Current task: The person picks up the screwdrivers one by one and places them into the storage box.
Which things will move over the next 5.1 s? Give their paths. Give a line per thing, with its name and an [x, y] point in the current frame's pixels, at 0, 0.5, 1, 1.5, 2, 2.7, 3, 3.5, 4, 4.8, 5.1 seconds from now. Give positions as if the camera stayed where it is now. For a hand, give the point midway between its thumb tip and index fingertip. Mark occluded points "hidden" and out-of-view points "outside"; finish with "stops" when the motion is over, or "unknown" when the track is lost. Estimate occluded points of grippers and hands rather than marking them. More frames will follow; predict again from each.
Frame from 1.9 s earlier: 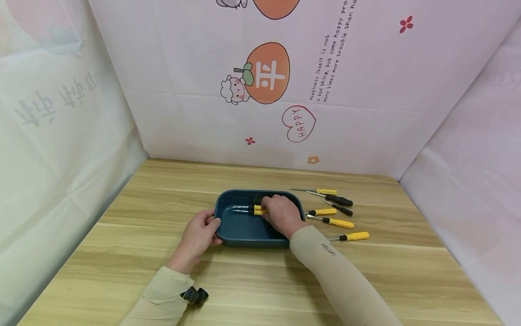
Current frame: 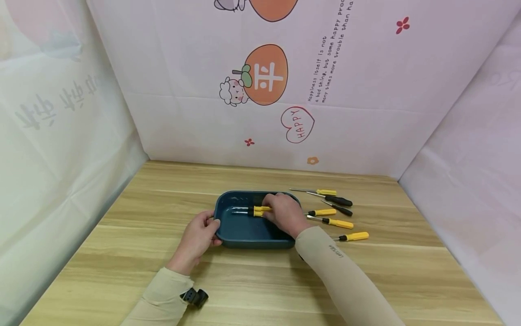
right hand: [268, 211] [271, 205] [278, 200] [289, 194] [304, 188] [319, 187] [322, 189] [324, 192] [324, 196] [321, 203] [322, 205]

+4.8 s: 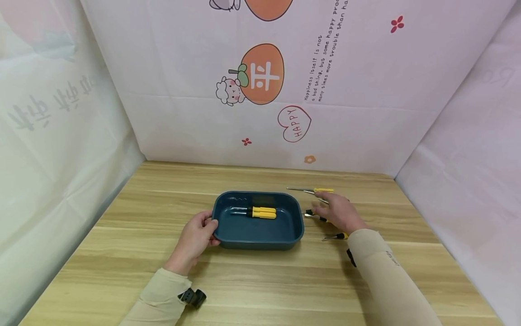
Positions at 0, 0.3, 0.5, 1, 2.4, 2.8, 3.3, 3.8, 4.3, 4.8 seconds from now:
yellow-handled screwdriver with black collar: [312, 212] [312, 212] [312, 212] [313, 210] [313, 209] [312, 209] [313, 207] [313, 204] [313, 199] [312, 194]

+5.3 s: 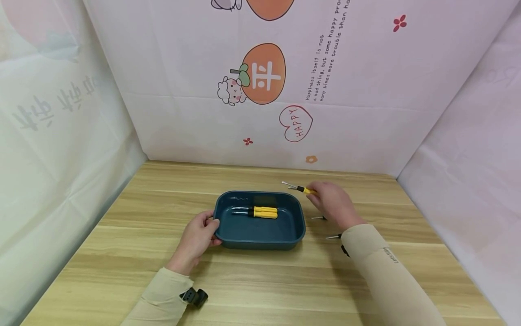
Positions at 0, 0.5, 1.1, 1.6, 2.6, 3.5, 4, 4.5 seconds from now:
yellow-handled screwdriver with black collar: [305, 190] [296, 189] [289, 190] [283, 191] [270, 198] [261, 208] [257, 211] [256, 216]
right hand: [313, 193] [303, 192] [296, 193] [290, 194] [277, 201] [269, 211] [266, 214] [265, 217]

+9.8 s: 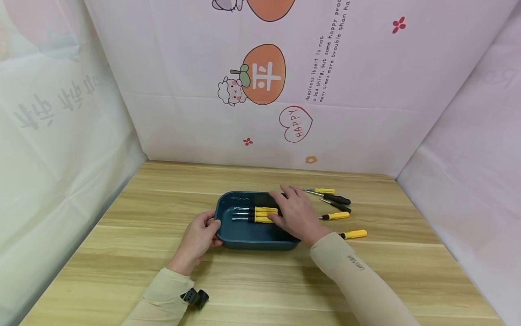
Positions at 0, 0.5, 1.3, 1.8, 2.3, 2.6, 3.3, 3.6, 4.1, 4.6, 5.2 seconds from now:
right hand: [274, 204] [287, 198] [303, 192] [311, 192] [322, 194] [328, 196] [340, 202] [344, 205] [351, 211] [358, 217] [356, 224]

